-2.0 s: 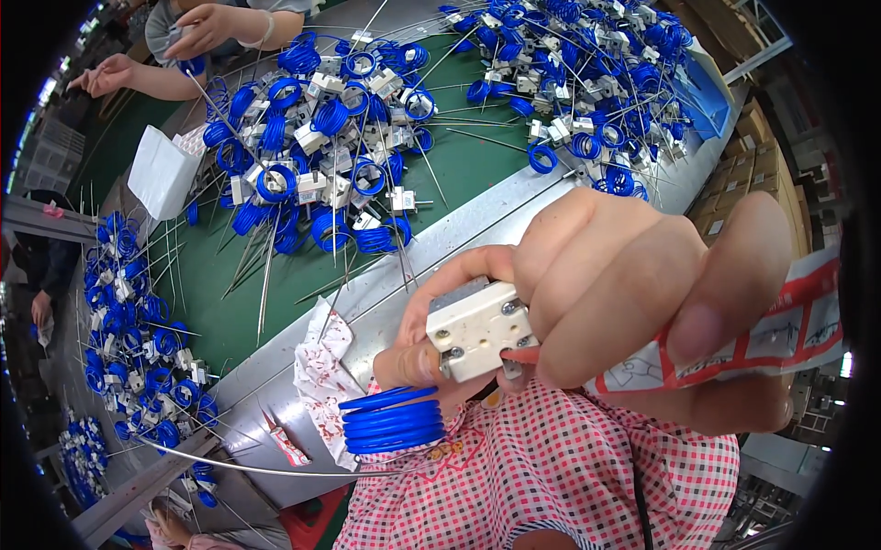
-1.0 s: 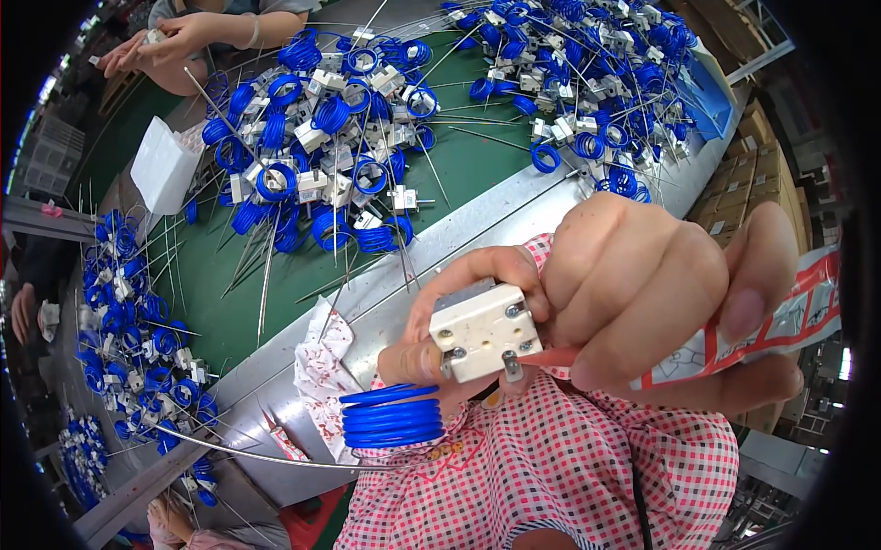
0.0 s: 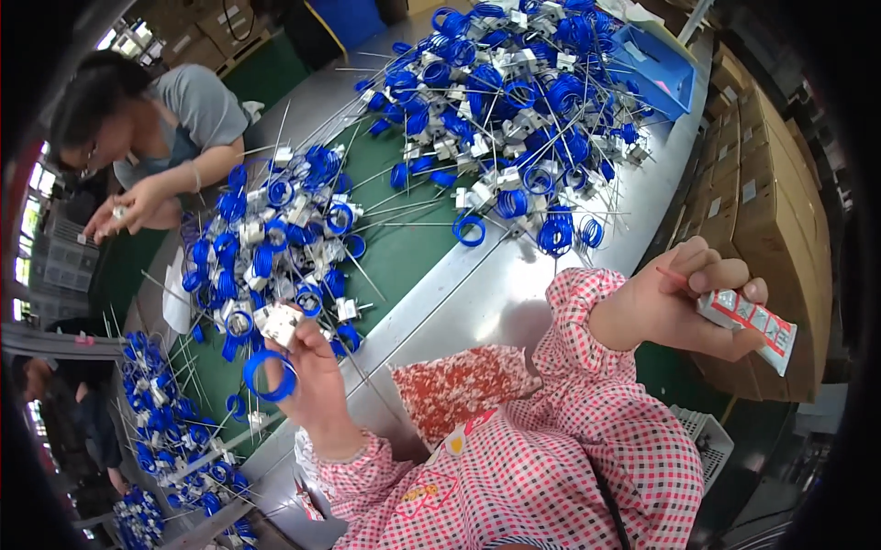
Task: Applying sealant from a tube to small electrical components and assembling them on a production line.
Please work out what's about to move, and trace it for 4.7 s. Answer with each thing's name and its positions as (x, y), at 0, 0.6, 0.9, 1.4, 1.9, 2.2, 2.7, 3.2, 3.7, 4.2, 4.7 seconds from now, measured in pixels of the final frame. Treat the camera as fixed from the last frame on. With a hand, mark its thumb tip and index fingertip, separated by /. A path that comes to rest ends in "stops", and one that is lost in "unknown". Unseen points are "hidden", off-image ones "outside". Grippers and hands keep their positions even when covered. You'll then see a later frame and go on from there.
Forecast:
red and white sealant tube: (741, 316) (738, 259) (723, 233) (707, 262) (715, 262) (717, 270) (709, 259) (724, 235) (722, 222) stops
white thermostat with blue coil: (278, 333) outside (426, 91) hidden hidden hidden hidden hidden hidden hidden hidden
white thermostat with blue coil: (252, 417) (252, 417) (252, 417) (252, 417) (253, 416) (239, 431) (213, 502) (183, 475) (128, 451) hidden hidden
left hand: (262, 350)/(271, 309) (515, 34)/(500, 21) (474, 117)/(472, 96) (275, 454)/(264, 450) (269, 408)/(248, 408) (250, 420)/(233, 424) (214, 519)/(203, 487) (181, 470)/(177, 452) (130, 445)/(122, 446) (149, 399)/(145, 401) (237, 320)/(216, 307)
right hand: (763, 349)/(750, 278) (743, 244)/(727, 214) (703, 180)/(694, 163) (685, 215)/(722, 224) (702, 212)/(746, 274) (701, 218)/(741, 284) (705, 232)/(740, 278) (701, 195)/(741, 236) (744, 224)/(711, 186) (736, 215)/(700, 179) (740, 215)/(704, 185)

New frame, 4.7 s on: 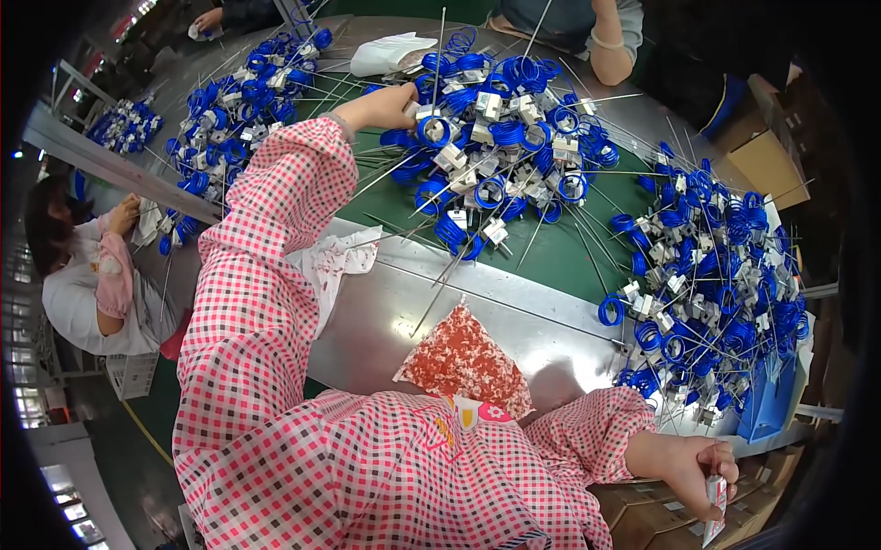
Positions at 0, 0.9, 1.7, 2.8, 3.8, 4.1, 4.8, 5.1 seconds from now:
red and white sealant tube: (716, 503) (718, 499) (723, 414) outside outside outside stops
white thermostat with blue coil: (414, 110) (349, 97) (353, 301) (424, 503) (417, 515) (420, 510) (412, 509) (409, 507)
left hand: (416, 127)/(415, 101) (337, 107)/(339, 89) (352, 306)/(355, 282) (412, 468)/(463, 507) (413, 481)/(449, 525) (427, 461)/(447, 521) (415, 442)/(440, 519) (406, 445)/(431, 522)
right hand: (722, 516)/(731, 479) (727, 510)/(735, 474) (734, 412)/(725, 375) outside outside outside outside outside

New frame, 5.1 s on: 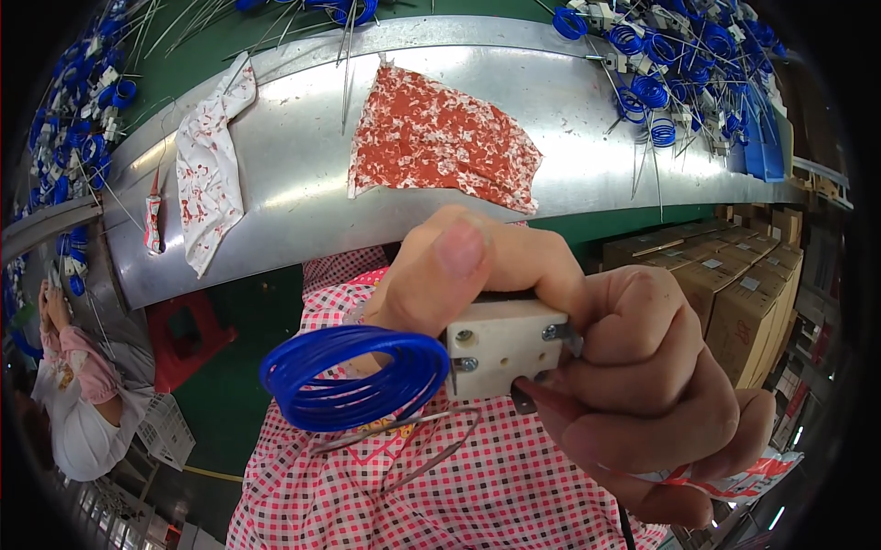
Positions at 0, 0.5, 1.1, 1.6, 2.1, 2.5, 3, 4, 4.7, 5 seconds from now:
red and white sealant tube: (695, 477) (710, 463) (696, 453) (693, 447) (765, 344) (744, 335) (763, 265) (719, 149) (682, 110) (674, 100)
white thermostat with blue coil: (489, 352) (476, 350) (476, 351) (473, 344) (425, 123) hidden outside hidden hidden hidden
left hand: (400, 187)/(545, 357) (442, 205)/(534, 343) (432, 189)/(527, 352) (427, 183)/(525, 355) (392, 19)/(493, 116) unknown
right hand: (693, 529)/(694, 451) (711, 512)/(717, 431) (706, 499)/(715, 434) (704, 493)/(722, 425) (765, 395)/(778, 331) (752, 332)/(750, 308) (766, 272)/(760, 274) (742, 182)/(745, 212) (710, 147)/(712, 175) (704, 137)/(708, 165)

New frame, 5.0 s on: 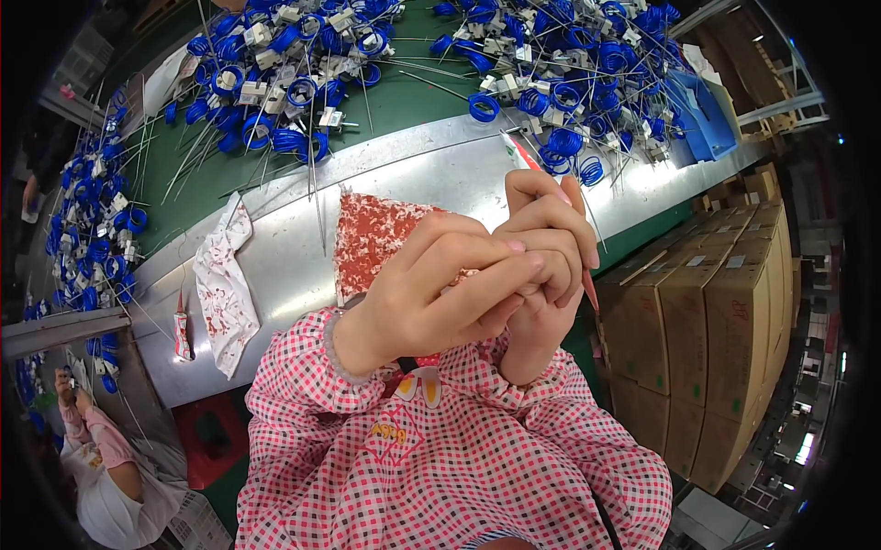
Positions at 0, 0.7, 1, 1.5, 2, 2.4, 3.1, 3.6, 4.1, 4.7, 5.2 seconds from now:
red and white sealant tube: (537, 168) (520, 167) (517, 165) (516, 164) (512, 163) (513, 164) (485, 163) (503, 161) (530, 165) (580, 198) (608, 239)
white thermostat with blue coil: hidden hidden hidden hidden hidden hidden hidden (267, 20) (173, 34) (135, 288) (405, 293)
left hand: (517, 290)/(518, 267) (508, 295)/(506, 254) (503, 301)/(492, 271) (503, 292)/(512, 261) (499, 284)/(501, 263) (503, 288)/(478, 275) (477, 278)/(460, 267) (266, 35)/(269, 18) (184, 42)/(175, 21) (120, 293)/(110, 260) (368, 229)/(420, 264)
right hand: (576, 182)/(576, 208) (560, 180)/(560, 203) (563, 183)/(564, 207) (560, 181)/(561, 201) (552, 174)/(553, 195) (552, 175)/(553, 195) (535, 168)/(533, 186) (535, 159)/(529, 174) (554, 165)/(547, 177) (596, 187)/(583, 198) (632, 223)/(601, 220)

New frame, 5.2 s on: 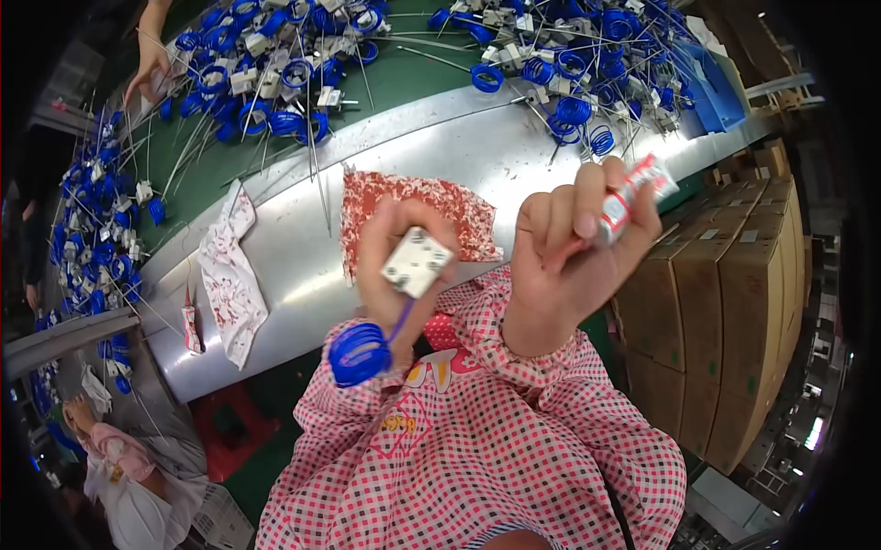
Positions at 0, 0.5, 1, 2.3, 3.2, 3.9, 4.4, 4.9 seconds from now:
red and white sealant tube: (626, 203) (646, 325) (605, 264) (498, 264) (566, 299) (511, 314) (473, 326) (502, 319)
white thermostat with blue coil: (412, 269) (463, 317) (362, 286) (359, 289) (440, 322) (442, 323) (441, 320) (437, 315)
left hand: (369, 204)/(426, 238) (418, 213)/(505, 281) (332, 227)/(387, 268) (320, 248)/(370, 264) (408, 235)/(470, 293) (408, 234)/(465, 300) (405, 231)/(465, 293) (405, 229)/(462, 286)
right hand: (650, 187)/(618, 183) (705, 342)/(661, 276) (627, 259)/(601, 221) (463, 248)/(463, 229) (647, 305)/(557, 241) (584, 328)/(486, 289) (530, 372)/(433, 298) (562, 367)/(469, 306)

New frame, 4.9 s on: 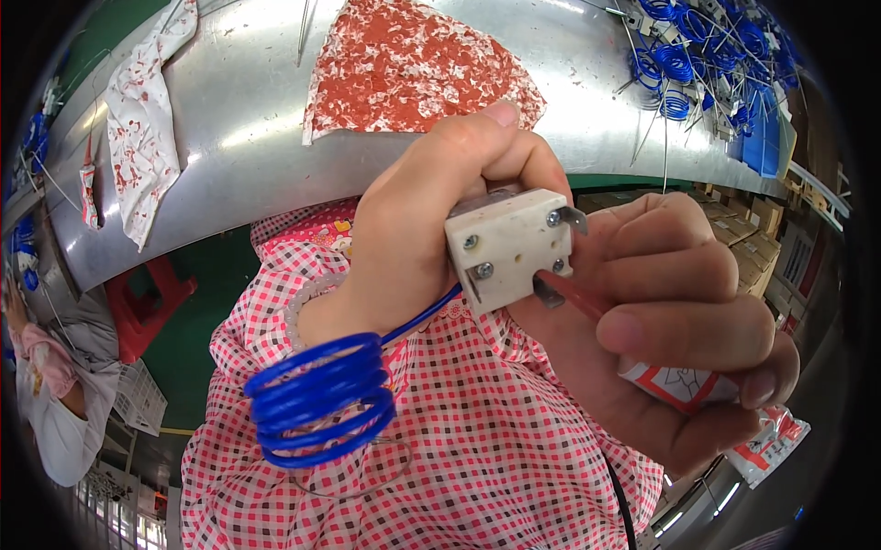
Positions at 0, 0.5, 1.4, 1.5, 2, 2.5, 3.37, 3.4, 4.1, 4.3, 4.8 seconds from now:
red and white sealant tube: (695, 389) (697, 370) (717, 339) (724, 344) (710, 327) (714, 327) (671, 211) (659, 205) (591, 166) (595, 165) (593, 156)
white thermostat with blue coil: (496, 260) (485, 261) (506, 267) (520, 271) (494, 253) (492, 252) hidden hidden hidden hidden hidden
left hand: (486, 80)/(555, 227) (491, 87)/(546, 224) (509, 119)/(571, 216) (515, 113)/(572, 216) (515, 91)/(550, 214) (517, 99)/(546, 224) unknown
right hand: (723, 485)/(732, 405) (747, 452)/(748, 374) (770, 430)/(758, 351) (775, 399)/(769, 335) (777, 396)/(756, 327) (784, 366)/(764, 305) (685, 174)/(677, 161) (671, 166)/(669, 160) (598, 121)/(620, 126) (603, 119)/(622, 121) (601, 114)/(619, 111)

